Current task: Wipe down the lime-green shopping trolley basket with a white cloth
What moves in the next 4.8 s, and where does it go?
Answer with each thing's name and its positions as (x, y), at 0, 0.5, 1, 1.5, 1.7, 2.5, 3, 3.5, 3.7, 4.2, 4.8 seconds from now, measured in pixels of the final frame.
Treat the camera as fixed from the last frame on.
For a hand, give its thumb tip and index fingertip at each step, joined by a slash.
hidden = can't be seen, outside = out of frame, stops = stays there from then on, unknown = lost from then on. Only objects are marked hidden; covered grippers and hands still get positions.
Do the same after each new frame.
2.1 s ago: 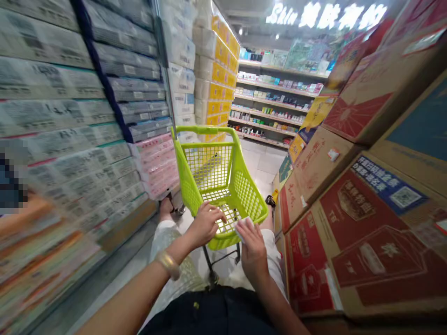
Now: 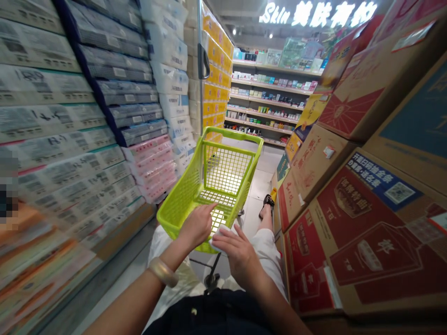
white cloth: (222, 232) (234, 221) (229, 229) (230, 224) (223, 238) (233, 218) (225, 238) (222, 242) (230, 227) (226, 237) (224, 237)
left hand: (209, 216)/(217, 205) (212, 232)/(214, 233) (220, 272)/(212, 258) (217, 270)/(212, 259) (218, 270)/(210, 259) (218, 271)/(212, 259) (218, 271)/(211, 259) (218, 269)/(209, 261) stops
right hand: (227, 247)/(209, 245) (237, 236)/(222, 229) (232, 245)/(217, 240) (233, 240)/(219, 236) (229, 256)/(213, 254) (239, 226)/(227, 223) (231, 256)/(214, 255) (227, 265)/(211, 260) (236, 243)/(220, 239) (230, 257)/(214, 252) (229, 257)/(212, 251)

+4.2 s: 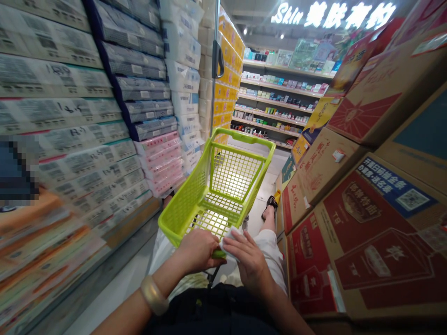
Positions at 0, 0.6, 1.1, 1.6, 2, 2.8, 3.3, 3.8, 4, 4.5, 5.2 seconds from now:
white cloth: (232, 234) (231, 233) (227, 234) (232, 228) (240, 211) (238, 215) (238, 215) (238, 214) (240, 212) (237, 214) (236, 218)
right hand: (236, 253)/(220, 247) (235, 253)/(219, 245) (233, 254)/(217, 248) (235, 246)/(221, 239) (245, 221)/(232, 216) (242, 228)/(229, 221) (243, 225)/(229, 219) (244, 223)/(230, 218) (242, 223)/(229, 217) (243, 223)/(229, 217) (239, 233)/(225, 226)

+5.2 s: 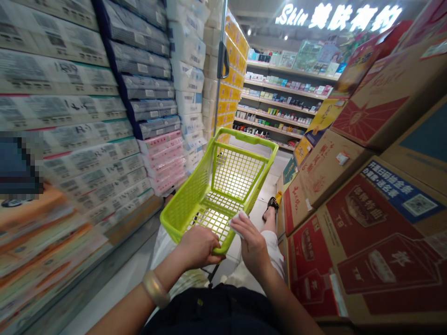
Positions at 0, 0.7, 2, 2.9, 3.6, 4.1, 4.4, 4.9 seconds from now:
white cloth: (239, 219) (231, 232) (229, 236) (243, 213) (238, 220) (241, 215) (235, 227) (232, 234)
right hand: (241, 234)/(228, 226) (235, 250)/(221, 242) (234, 256)/(218, 251) (246, 224)/(234, 218) (241, 235)/(228, 228) (245, 228)/(231, 222) (239, 241)/(224, 237) (235, 254)/(221, 250)

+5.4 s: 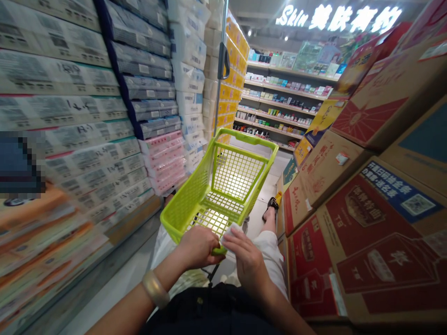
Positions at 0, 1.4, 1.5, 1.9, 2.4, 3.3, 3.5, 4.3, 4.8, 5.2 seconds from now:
lime-green shopping trolley: (220, 194) (226, 196) stops
white cloth: (233, 230) (232, 210) (229, 213) (230, 214) (246, 208) (249, 212) (245, 214) (252, 208) stops
left hand: (222, 257)/(212, 256) (201, 210)/(191, 224) (199, 207)/(190, 220) (226, 222)/(228, 215) (233, 235)/(223, 232) (226, 241)/(223, 242) (225, 241)/(224, 242) (226, 240)/(223, 242) (226, 238)/(224, 241) (224, 235)/(223, 238)
right hand: (236, 248)/(222, 242) (238, 220)/(223, 214) (235, 223)/(219, 215) (228, 226)/(216, 217) (249, 219)/(236, 209) (253, 226)/(238, 215) (249, 228)/(235, 217) (258, 220)/(243, 210) (254, 222)/(240, 211) (252, 219)/(239, 209)

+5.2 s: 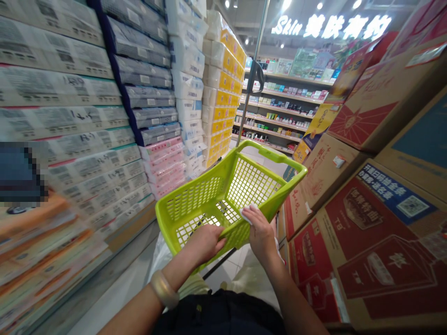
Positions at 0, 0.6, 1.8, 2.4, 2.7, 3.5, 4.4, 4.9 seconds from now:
white cloth: (248, 212) (232, 218) (242, 214) (228, 216) (242, 211) (241, 213) (250, 210) (237, 215)
left hand: (223, 240)/(222, 243) (220, 237)/(218, 238) (217, 237)/(213, 240) (212, 237)/(209, 239) (212, 237)/(209, 238) (207, 239)/(205, 241) (212, 243)/(207, 239) (206, 243)/(202, 239)
right hand: (251, 223)/(238, 213) (239, 229)/(224, 220) (247, 226)/(234, 214) (235, 229)/(221, 220) (244, 225)/(232, 213) (243, 227)/(229, 215) (250, 226)/(237, 213) (242, 228)/(229, 216)

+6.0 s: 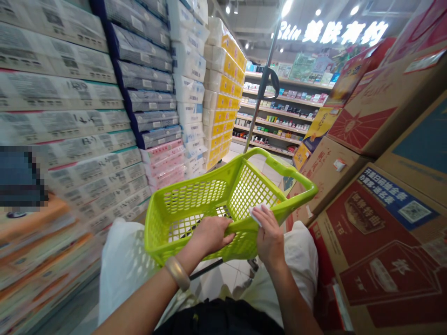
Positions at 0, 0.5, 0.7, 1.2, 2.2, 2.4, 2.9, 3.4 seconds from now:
white cloth: (258, 212) (259, 211) (246, 216) (242, 217) (244, 217) (266, 210) (263, 212) (248, 218)
left hand: (233, 234)/(231, 228) (231, 235)/(229, 229) (231, 235)/(228, 229) (230, 235)/(227, 229) (230, 236)/(227, 230) (231, 237)/(225, 233) stops
right hand: (261, 224)/(249, 211) (261, 222)/(248, 211) (251, 228)/(237, 217) (248, 230)/(235, 218) (255, 228)/(240, 217) (266, 224)/(254, 210) (265, 225)/(254, 212) (259, 229)/(245, 217)

